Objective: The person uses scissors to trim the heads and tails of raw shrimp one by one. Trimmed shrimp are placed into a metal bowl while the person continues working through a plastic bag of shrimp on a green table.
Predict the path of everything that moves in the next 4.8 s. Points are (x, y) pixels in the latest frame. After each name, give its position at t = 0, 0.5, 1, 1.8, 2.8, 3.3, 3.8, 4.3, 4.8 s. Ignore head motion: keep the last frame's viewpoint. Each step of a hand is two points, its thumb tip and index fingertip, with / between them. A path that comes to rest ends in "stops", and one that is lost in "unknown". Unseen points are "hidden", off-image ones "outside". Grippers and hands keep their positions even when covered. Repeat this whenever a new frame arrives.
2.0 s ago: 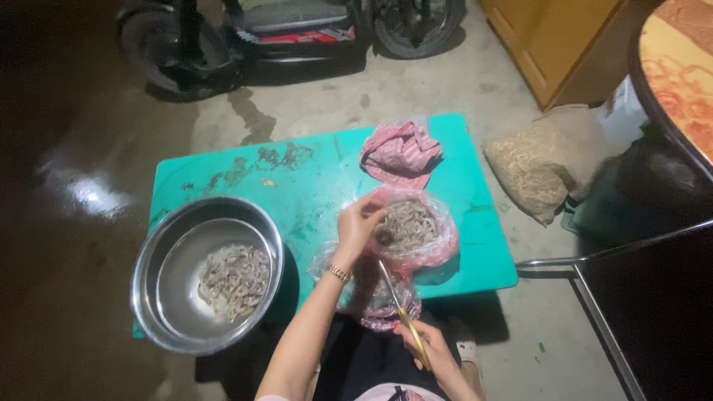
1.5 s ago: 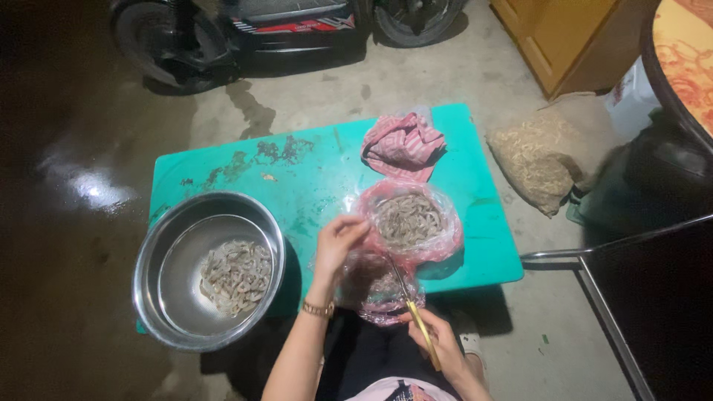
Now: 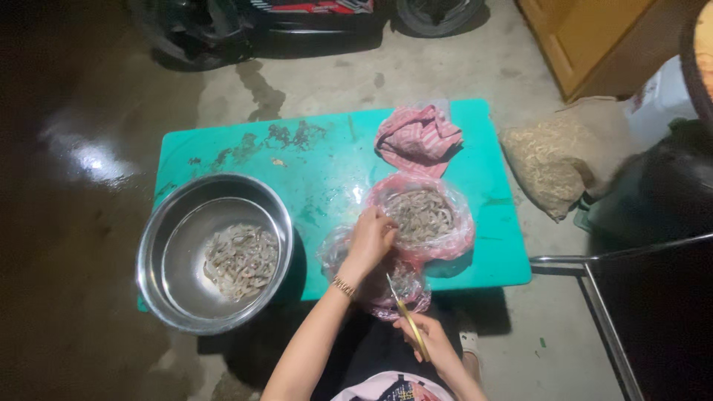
small raw shrimp: hidden hidden (379, 226) (366, 266) hidden hidden hidden hidden hidden
small raw shrimp: hidden hidden hidden hidden hidden (378, 220) (379, 216) (366, 255) (362, 265)
left hand: (392, 229)/(393, 226) (396, 226)/(393, 219) (376, 229)/(376, 222) (361, 267)/(364, 262) (381, 222)/(379, 210) (376, 223)/(374, 216) (376, 216)/(374, 214) (358, 254)/(357, 246) (358, 266)/(355, 259)
right hand: (402, 323)/(396, 328) (404, 325)/(397, 332) (413, 323)/(403, 314) (400, 315)/(393, 322) (407, 319)/(397, 325) (408, 319)/(397, 325) (412, 319)/(401, 326) (402, 331)/(392, 322) (397, 326)/(389, 329)

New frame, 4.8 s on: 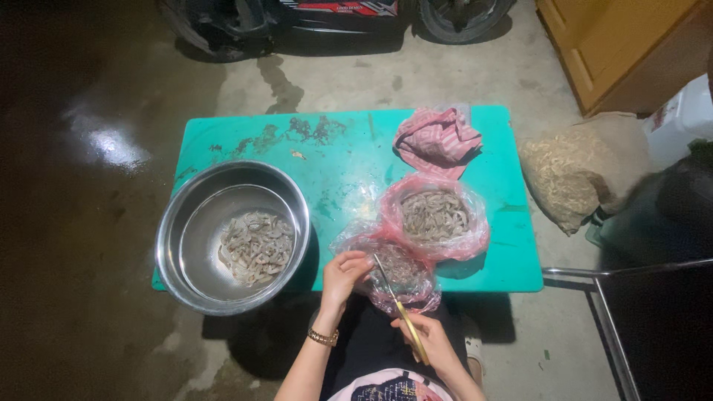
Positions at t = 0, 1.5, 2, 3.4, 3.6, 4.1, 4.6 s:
gold-handled scissors: (402, 309) (413, 307) (411, 309) (410, 308) (410, 309) (411, 306) (423, 300)
small raw shrimp: hidden hidden hidden hidden hidden (402, 197) (394, 216)
left hand: (368, 263)/(364, 256) (389, 227)/(386, 224) (392, 233)/(384, 230) (414, 213)/(407, 209) (408, 203)/(402, 203) (397, 201)/(395, 192) (388, 220)/(394, 214)
right hand: (402, 325)/(393, 327) (412, 322)/(404, 331) (410, 324)/(402, 332) (409, 325)/(403, 334) (409, 325)/(402, 334) (410, 323)/(402, 331) (421, 324)/(412, 311)

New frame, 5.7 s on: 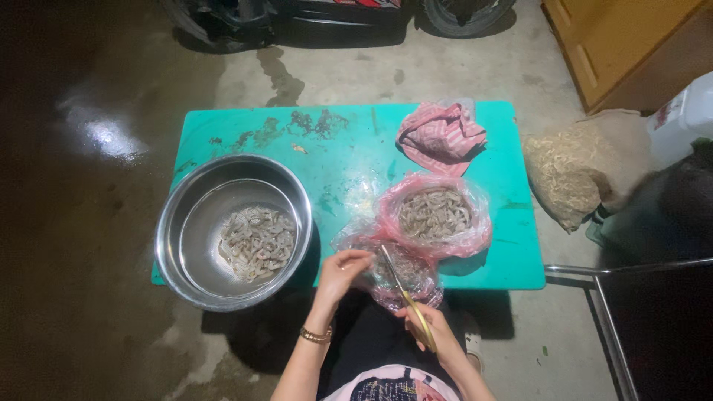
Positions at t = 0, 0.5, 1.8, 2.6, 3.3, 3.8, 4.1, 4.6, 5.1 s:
gold-handled scissors: (409, 300) (411, 301) (425, 303) (443, 307) (473, 308) (468, 309) (471, 303) (474, 304) (458, 303)
small raw shrimp: (374, 258) (283, 242) hidden hidden hidden hidden hidden hidden hidden
left hand: (369, 259)/(371, 256) (287, 248)/(283, 235) (363, 262)/(370, 260) (367, 224)/(367, 218) (445, 194)/(446, 193) (414, 214)/(424, 208) (407, 210)/(418, 200) (428, 213)/(426, 207) (420, 200)/(418, 198)
right hand: (410, 310)/(399, 316) (403, 319)/(417, 310) (424, 325)/(440, 316) (438, 328)/(450, 330) (473, 339)/(470, 332) (466, 334)/(460, 328) (470, 327)/(461, 324) (470, 325)/(463, 326) (455, 324)/(448, 321)

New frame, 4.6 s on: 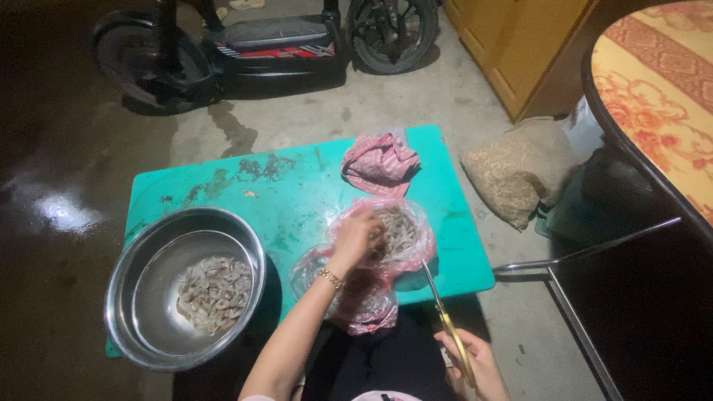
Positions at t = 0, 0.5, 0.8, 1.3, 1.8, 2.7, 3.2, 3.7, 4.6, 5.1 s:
gold-handled scissors: (444, 316) (428, 318) (433, 320) (408, 328) (380, 338) (380, 322) (387, 322) (389, 327) (394, 329) (381, 330)
small raw shrimp: hidden (375, 222) (360, 233) (340, 263) (331, 286) (340, 292) (270, 279) hidden hidden hidden
small raw shrimp: hidden hidden hidden hidden hidden hidden hidden hidden (351, 237) (345, 292)
left hand: (385, 236)/(381, 230) (374, 225)/(372, 223) (355, 237)/(354, 234) (335, 265)/(335, 259) (328, 288)/(326, 287) (335, 295)/(333, 290) (269, 283)/(264, 274) (383, 240)/(387, 232) (346, 240)/(346, 232) (341, 293)/(341, 287)
right hand: (444, 338)/(438, 340) (428, 340)/(422, 338) (432, 341)/(425, 341) (412, 353)/(403, 346) (382, 361)/(379, 357) (381, 333)/(377, 345) (392, 336)/(384, 344) (391, 341)/(386, 350) (397, 350)/(389, 346) (380, 357)/(376, 345)

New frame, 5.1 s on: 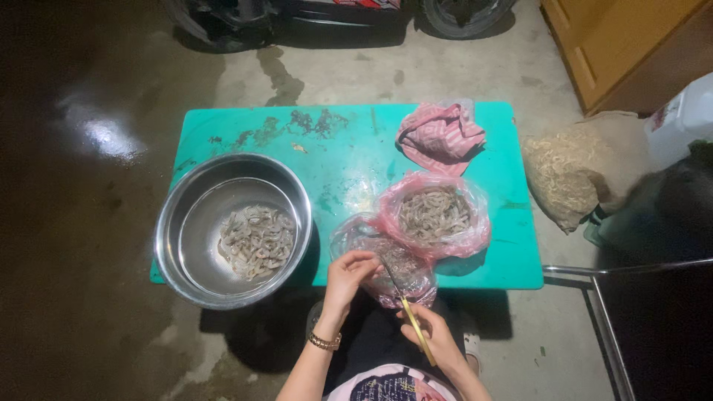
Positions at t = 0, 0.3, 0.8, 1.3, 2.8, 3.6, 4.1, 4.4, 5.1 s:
gold-handled scissors: (407, 305) (407, 304) (415, 298) (411, 299) (408, 301) (410, 301) (417, 301) (425, 301) (407, 303)
small raw shrimp: hidden hidden hidden hidden hidden hidden hidden (400, 204) (380, 258)
left hand: (374, 262)/(374, 256) (376, 264)/(378, 260) (363, 256)/(363, 251) (384, 228)/(385, 218) (375, 258)/(378, 253) (399, 222)/(401, 213) (424, 210)/(423, 201) (397, 209)/(395, 201) (376, 263)/(377, 259)
right hand: (402, 330)/(399, 318) (403, 323)/(402, 314) (414, 310)/(407, 314) (414, 313)/(407, 319) (408, 318)/(401, 320) (413, 317)/(405, 321) (418, 319)/(409, 324) (427, 323)/(415, 317) (406, 321)/(400, 320)

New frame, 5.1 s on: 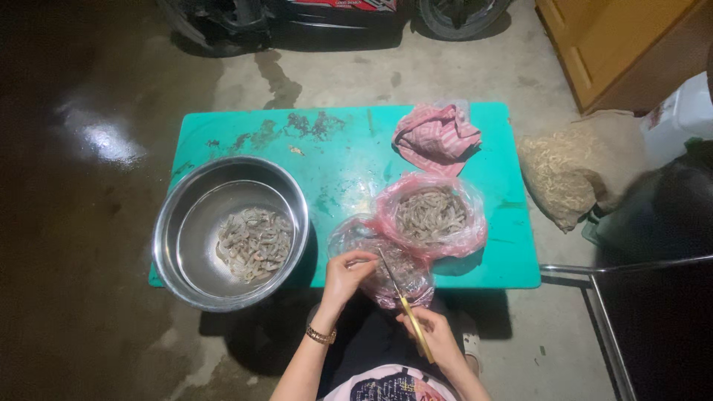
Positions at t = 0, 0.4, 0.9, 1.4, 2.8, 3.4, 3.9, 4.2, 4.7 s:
gold-handled scissors: (405, 304) (409, 299) (410, 299) (420, 306) (410, 304) (413, 298) (419, 301) stops
small raw shrimp: (378, 260) (344, 246) hidden hidden hidden hidden hidden hidden hidden
small raw shrimp: hidden hidden hidden hidden (384, 260) (285, 230) hidden hidden hidden
left hand: (374, 264)/(375, 261) (340, 253)/(339, 244) (388, 231)/(391, 224) (413, 230)/(417, 231) (381, 263)/(381, 259) (290, 239)/(284, 226) (420, 204)/(425, 199) (427, 195)/(432, 188) (399, 204)/(399, 197)
right hand: (405, 322)/(399, 321) (413, 315)/(403, 317) (414, 318)/(406, 321) (421, 322)/(412, 327) (408, 322)/(403, 315) (417, 315)/(407, 319) (423, 317)/(413, 322) (424, 320)/(414, 326) (427, 322)/(414, 321)

